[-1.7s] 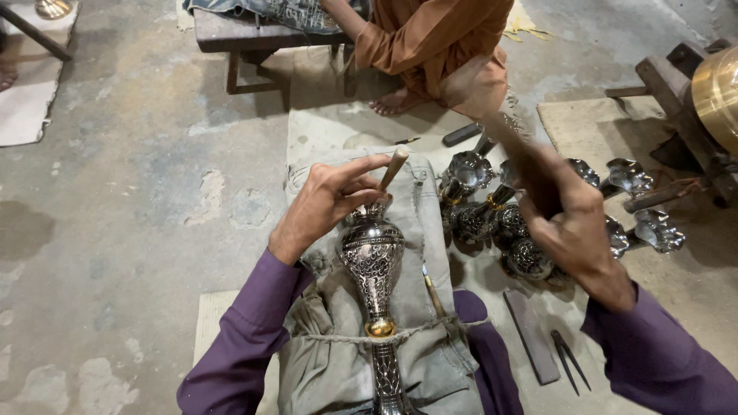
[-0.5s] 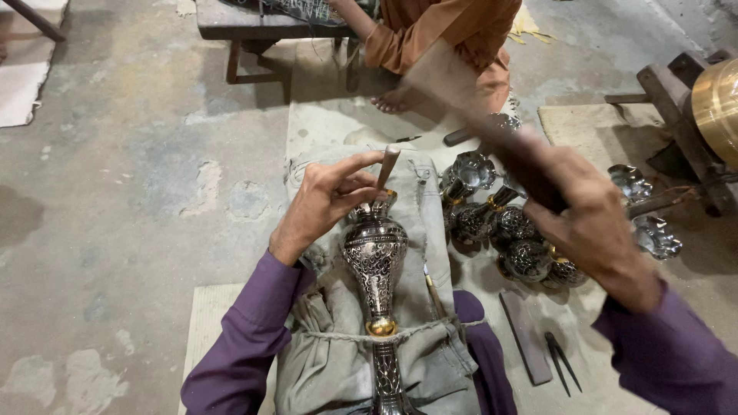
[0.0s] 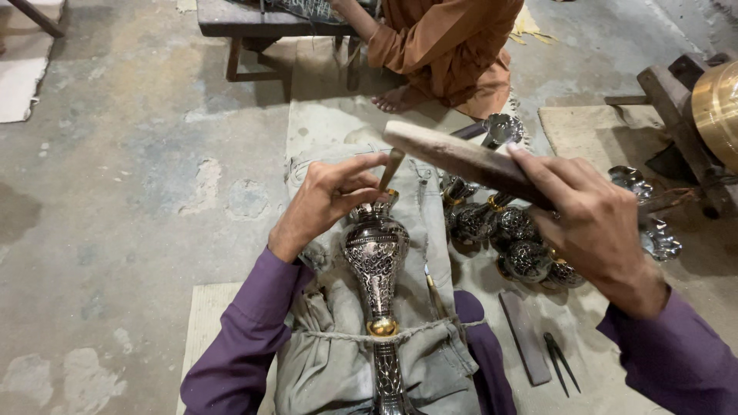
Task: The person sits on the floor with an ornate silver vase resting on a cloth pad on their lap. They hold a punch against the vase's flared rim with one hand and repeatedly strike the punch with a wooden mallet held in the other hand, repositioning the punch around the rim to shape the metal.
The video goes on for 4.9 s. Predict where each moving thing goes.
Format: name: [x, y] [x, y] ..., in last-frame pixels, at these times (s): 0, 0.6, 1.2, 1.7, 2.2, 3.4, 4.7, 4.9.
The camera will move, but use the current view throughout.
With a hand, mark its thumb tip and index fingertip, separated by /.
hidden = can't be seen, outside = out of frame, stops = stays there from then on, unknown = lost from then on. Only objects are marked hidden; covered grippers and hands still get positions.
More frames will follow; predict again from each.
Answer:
metal punch: [391, 169] [393, 172] [393, 173] [368, 169] [369, 170] [373, 172] [383, 174] [389, 173]
flat wooden mallet: [496, 169] [515, 153] [507, 167] [487, 171] [494, 157] [486, 160] [525, 132] [519, 151]
left hand: [378, 194]/[388, 155] [379, 193]/[391, 155] [380, 194]/[392, 157] [369, 192]/[367, 152] [370, 193]/[366, 153] [370, 194]/[372, 156] [375, 192]/[383, 154] [378, 194]/[390, 156]
right hand: [532, 200]/[528, 144] [533, 193]/[538, 142] [532, 202]/[523, 152] [520, 205]/[501, 159] [526, 181]/[507, 136] [524, 188]/[514, 139] [539, 195]/[544, 143] [536, 186]/[542, 139]

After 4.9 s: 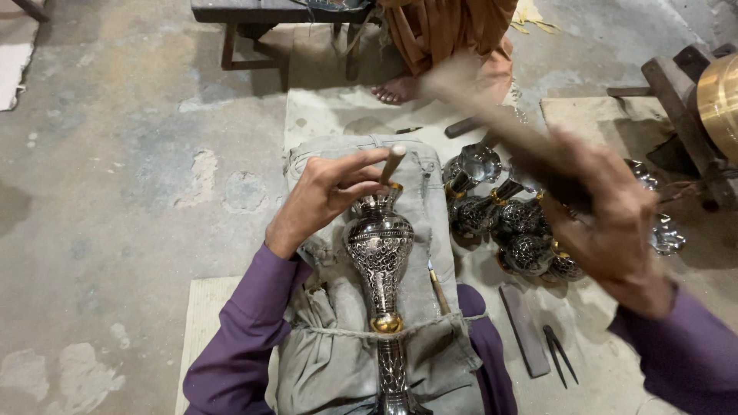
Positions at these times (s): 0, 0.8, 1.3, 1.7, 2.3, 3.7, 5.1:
metal punch: [391, 166] [408, 164] [414, 163] [421, 161] [425, 167] [165, 346] hidden
flat wooden mallet: [525, 144] [559, 174] [551, 160] [522, 188] [524, 201] [506, 348] [537, 368]
left hand: [380, 187]/[392, 149] [394, 189]/[409, 149] [398, 187]/[416, 146] [404, 189]/[424, 145] [405, 191]/[425, 150] [190, 352]/[150, 329] outside/[81, 405]
right hand: [541, 181]/[550, 132] [550, 197]/[570, 147] [556, 209]/[567, 157] [556, 229]/[556, 178] [542, 228]/[557, 178] [492, 374]/[512, 341] [519, 311]/[492, 291]

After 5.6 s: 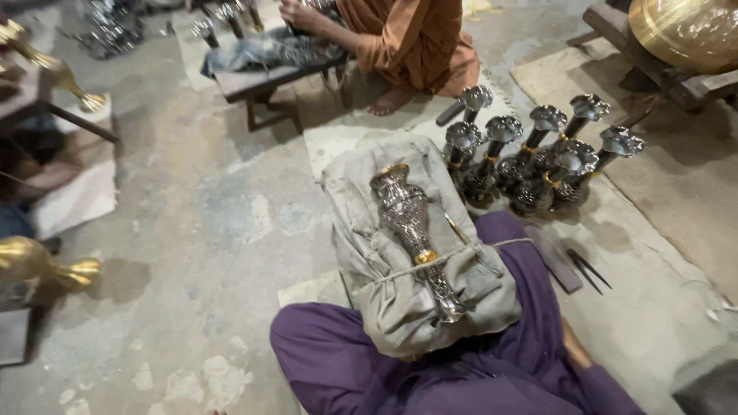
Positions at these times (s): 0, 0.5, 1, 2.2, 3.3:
metal punch: hidden [239, 302] [375, 156] [426, 154] [423, 153]
flat wooden mallet: [561, 293] [556, 305] [552, 315] [492, 159] [484, 160]
left hand: [232, 374]/[218, 365] [263, 303]/[230, 289] [381, 170]/[371, 139] [423, 165]/[432, 135] [418, 168]/[427, 138]
right hand: [524, 294]/[516, 288] [537, 293]/[541, 280] [544, 308]/[550, 297] [473, 192]/[487, 188] [495, 196]/[498, 151]

